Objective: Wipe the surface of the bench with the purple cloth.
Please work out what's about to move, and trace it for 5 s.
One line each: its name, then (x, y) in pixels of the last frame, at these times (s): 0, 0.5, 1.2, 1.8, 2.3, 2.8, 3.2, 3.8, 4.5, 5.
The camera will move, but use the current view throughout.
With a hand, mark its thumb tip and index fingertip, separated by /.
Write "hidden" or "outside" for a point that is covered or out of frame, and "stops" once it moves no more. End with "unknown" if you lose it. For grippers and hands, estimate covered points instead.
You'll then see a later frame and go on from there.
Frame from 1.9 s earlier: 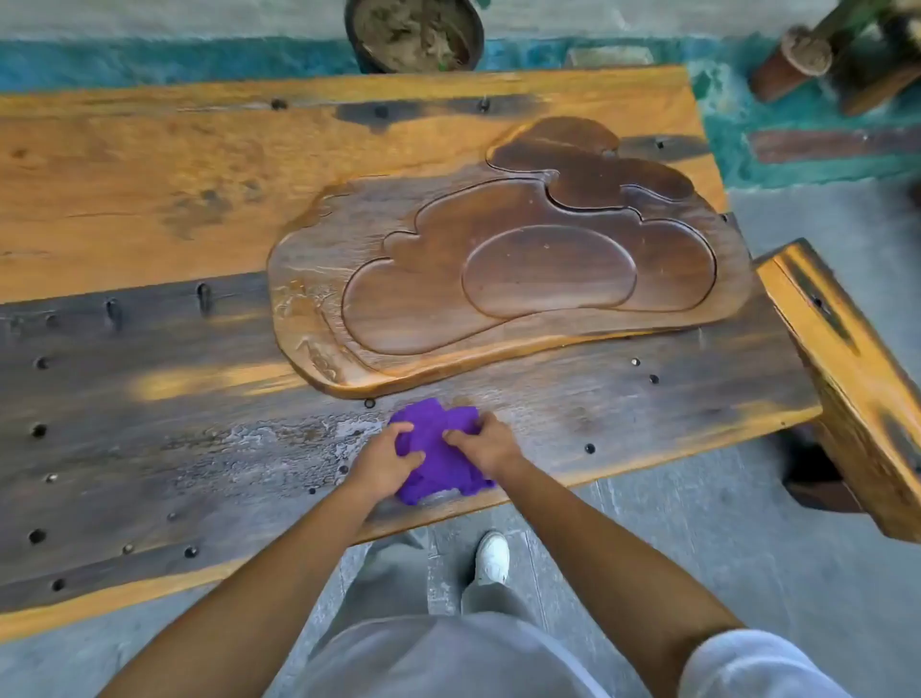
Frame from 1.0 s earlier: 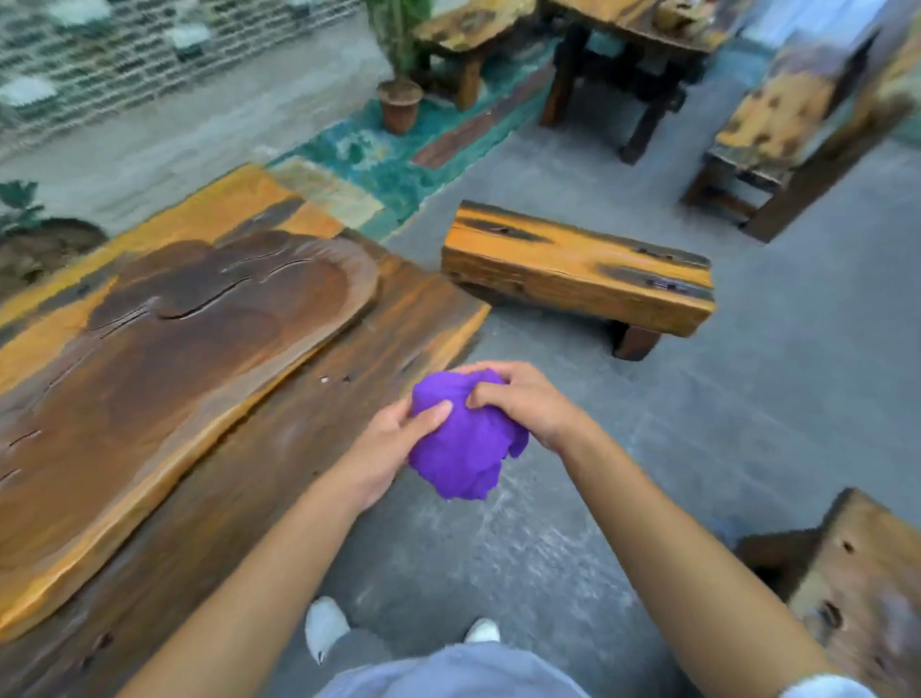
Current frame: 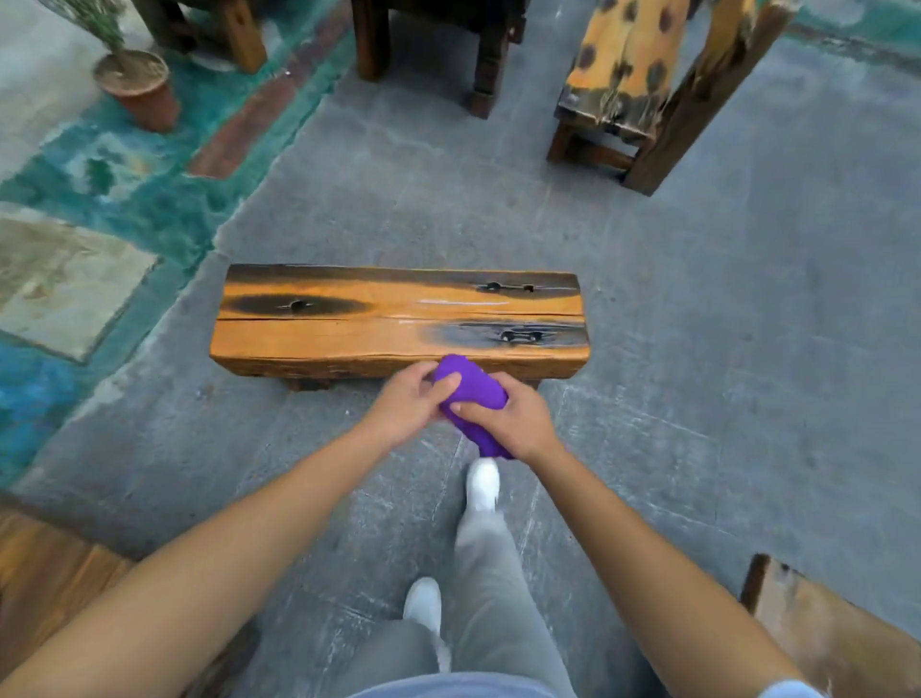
purple cloth: (473, 400) (515, 299) (456, 309) (442, 309) (457, 307) (504, 300) (298, 299) (348, 283) (364, 323) (545, 322)
left hand: (455, 378)/(454, 373) (457, 326)/(445, 301) (412, 342)/(384, 329) (408, 343)/(363, 328) (425, 349)/(388, 326) (349, 333)/(315, 327) (264, 340)/(233, 335) (262, 335)/(224, 331) (294, 358)/(282, 333) (501, 293)/(497, 281)
right hand: (452, 404)/(471, 391) (518, 300)/(534, 304) (431, 321)/(440, 303) (424, 325)/(429, 305) (427, 316)/(438, 296) (478, 301)/(497, 292) (273, 311)/(288, 292) (344, 287)/(361, 273) (366, 334)/(376, 314) (548, 321)/(559, 317)

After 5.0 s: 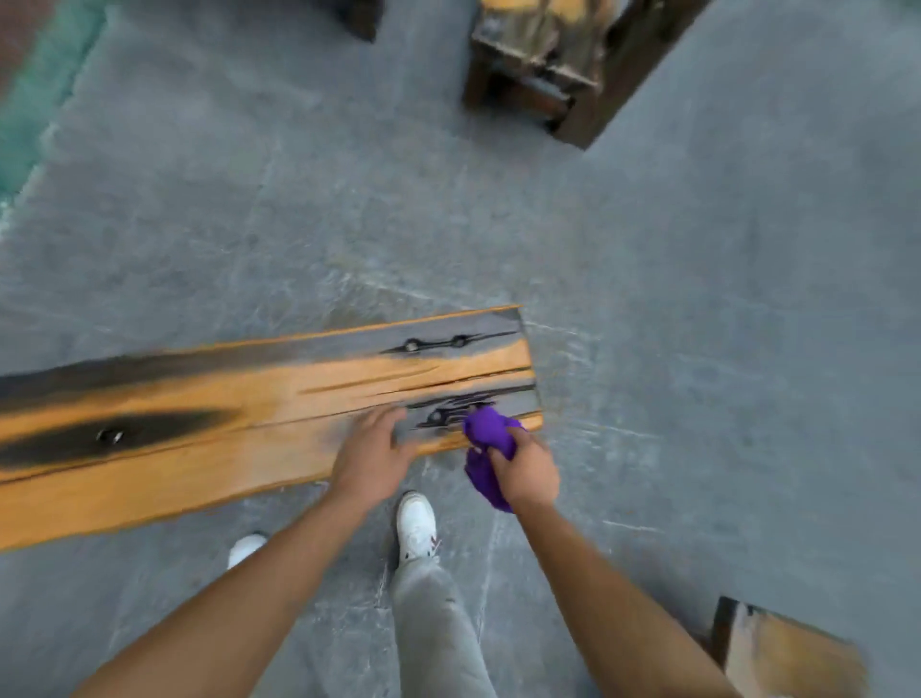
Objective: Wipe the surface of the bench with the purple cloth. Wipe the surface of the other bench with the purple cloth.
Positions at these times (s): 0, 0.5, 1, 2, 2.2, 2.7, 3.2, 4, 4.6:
purple cloth: (491, 449) (750, 640) outside outside outside outside outside (817, 692) outside
left hand: (424, 439)/(414, 406) (791, 615)/(764, 611) outside outside outside outside outside/(797, 664) (794, 675)/(797, 640) outside
right hand: (496, 455)/(508, 434) (747, 651)/(808, 593) outside outside outside outside (840, 692)/(857, 690) (803, 675)/(820, 671) outside

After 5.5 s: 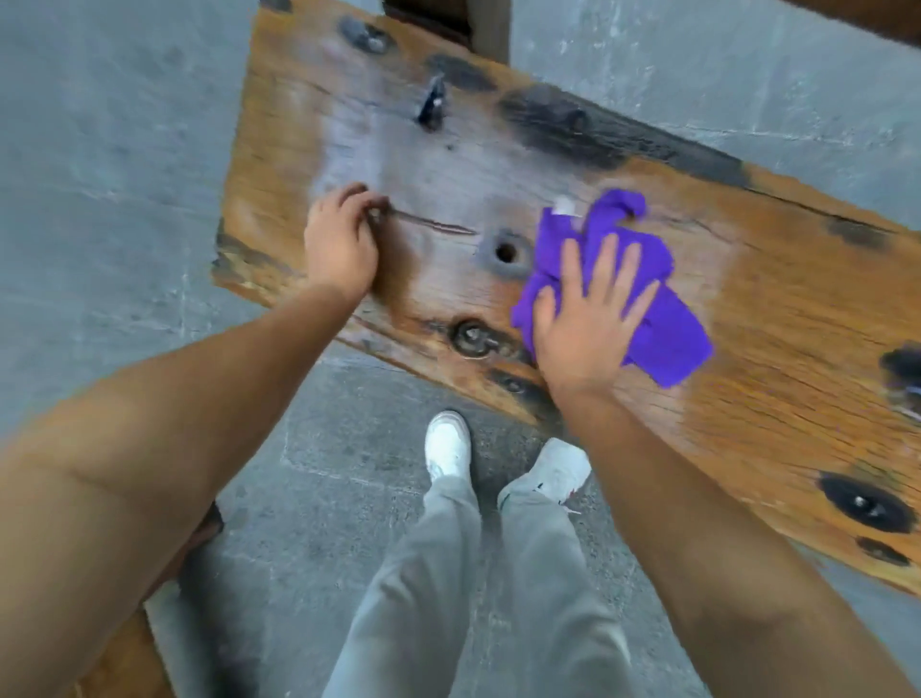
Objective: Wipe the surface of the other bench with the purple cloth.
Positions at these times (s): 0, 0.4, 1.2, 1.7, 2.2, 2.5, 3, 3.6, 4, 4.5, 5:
purple cloth: (612, 291) (396, 257) (572, 354) outside outside outside (907, 437) outside outside outside outside
left hand: (357, 235)/(375, 208) (301, 150)/(316, 166) (478, 279)/(465, 251) (749, 383)/(749, 325) (919, 446)/(865, 344) (893, 447)/(873, 343) (825, 483)/(810, 407) outside outside outside outside
right hand: (558, 295)/(585, 248) (346, 289)/(347, 243) (551, 382)/(549, 340) outside outside outside (859, 455)/(858, 407) outside outside outside outside

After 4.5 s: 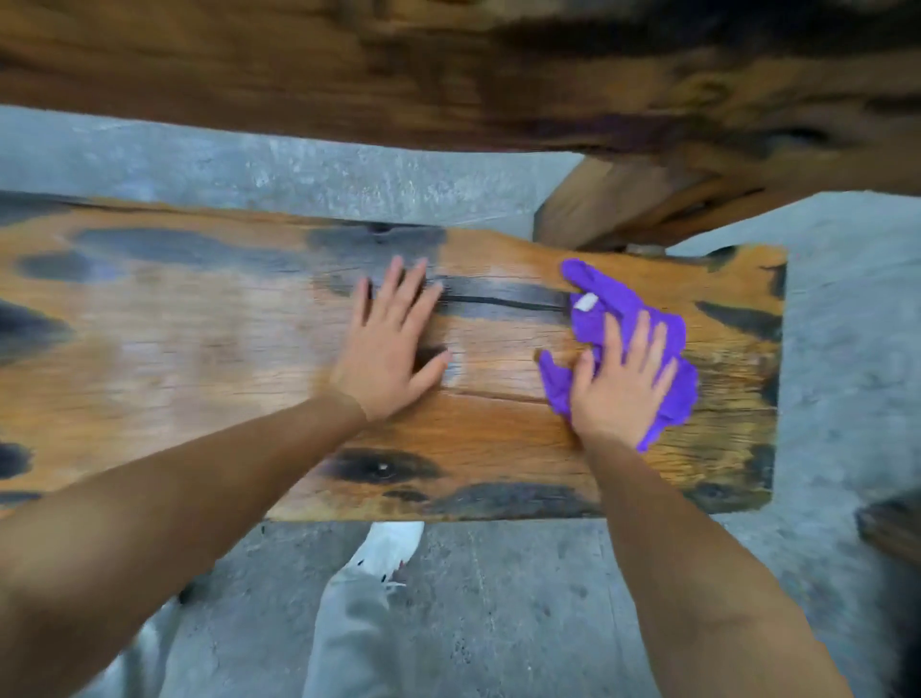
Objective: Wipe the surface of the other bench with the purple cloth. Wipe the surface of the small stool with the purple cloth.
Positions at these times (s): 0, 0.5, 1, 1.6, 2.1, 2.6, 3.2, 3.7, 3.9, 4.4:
purple cloth: (622, 353) (741, 370) (574, 439) (642, 468) (215, 539) hidden hidden hidden hidden outside
left hand: (449, 348)/(436, 281) (500, 322)/(472, 263) (494, 323)/(472, 266) (505, 328)/(479, 269) (278, 476)/(291, 470) unknown
right hand: (592, 358)/(617, 323) (702, 364)/(736, 342) (533, 440)/(558, 402) (608, 467)/(645, 461) (242, 538)/(257, 489) unknown

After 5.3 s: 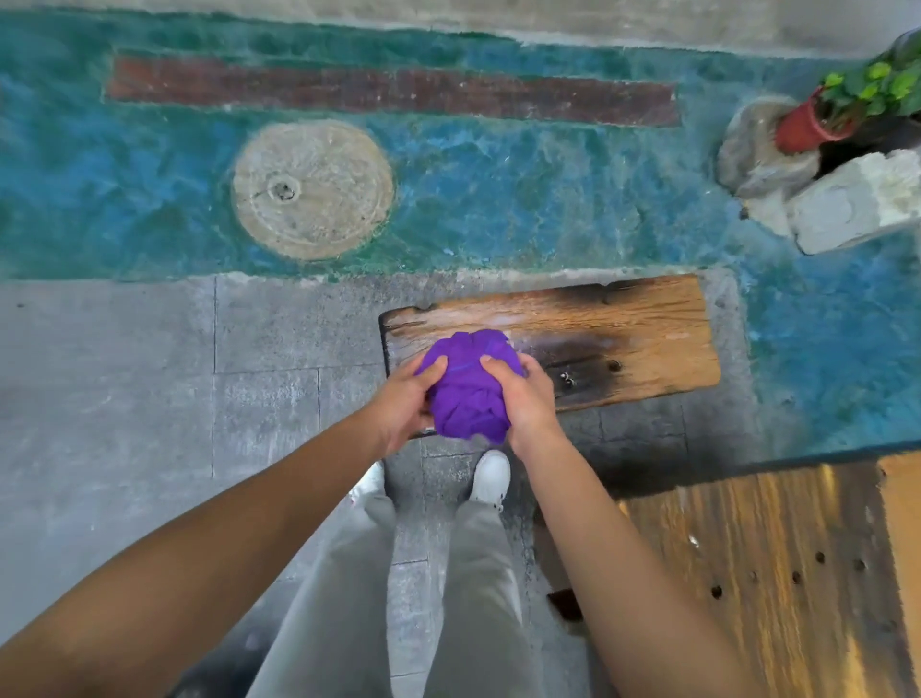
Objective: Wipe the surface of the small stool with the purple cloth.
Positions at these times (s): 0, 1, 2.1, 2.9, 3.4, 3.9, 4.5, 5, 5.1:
purple cloth: (471, 384) (462, 343) (638, 322) (676, 296) (525, 331) (478, 348) (507, 366) (676, 321) (679, 311)
left hand: (445, 360)/(451, 354) (417, 374)/(421, 370) (498, 355)/(462, 329) (503, 355)/(469, 324) (476, 360)/(464, 328) (416, 338)/(416, 323) (444, 350)/(443, 331) (549, 371)/(538, 326) (554, 369)/(543, 326)
right hand: (476, 361)/(489, 361) (420, 356)/(422, 335) (615, 310)/(648, 306) (667, 286)/(689, 284) (513, 348)/(514, 321) (461, 367)/(468, 346) (502, 393)/(490, 363) (659, 323)/(680, 313) (663, 303)/(686, 296)

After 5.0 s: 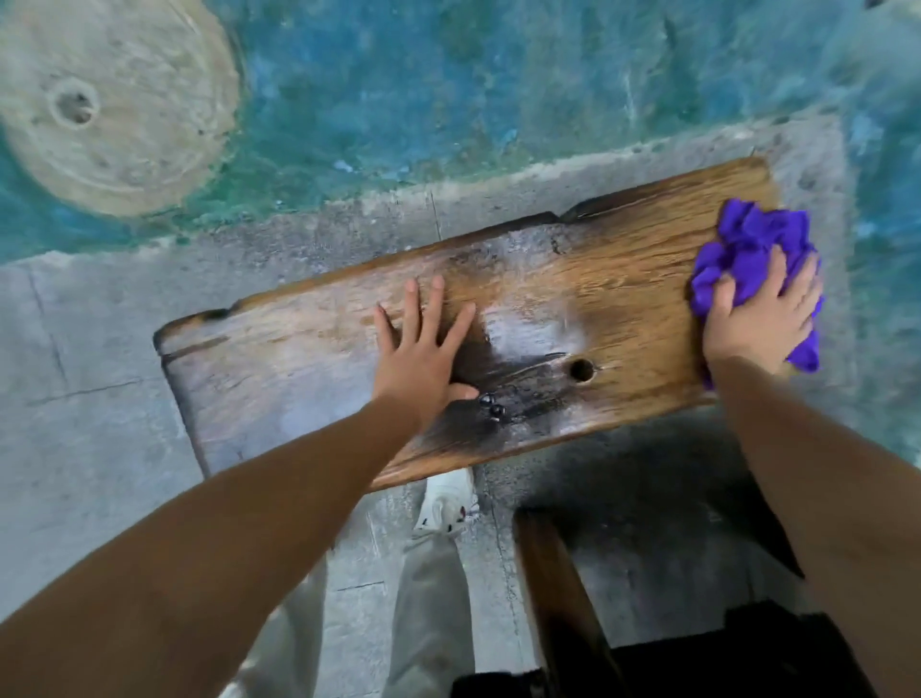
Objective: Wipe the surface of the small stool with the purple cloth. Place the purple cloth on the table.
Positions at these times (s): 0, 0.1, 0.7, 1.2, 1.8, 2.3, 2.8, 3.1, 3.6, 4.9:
purple cloth: (754, 281) (766, 258) (597, 325) (569, 358) (176, 628) hidden hidden hidden hidden outside
left hand: (478, 386)/(461, 298) (488, 381)/(471, 296) (473, 360)/(476, 287) (362, 397)/(356, 365) (161, 654)/(248, 521) unknown
right hand: (717, 285)/(768, 260) (733, 241)/(790, 221) (565, 366)/(580, 325) (557, 345)/(578, 324) (104, 671)/(264, 461) unknown

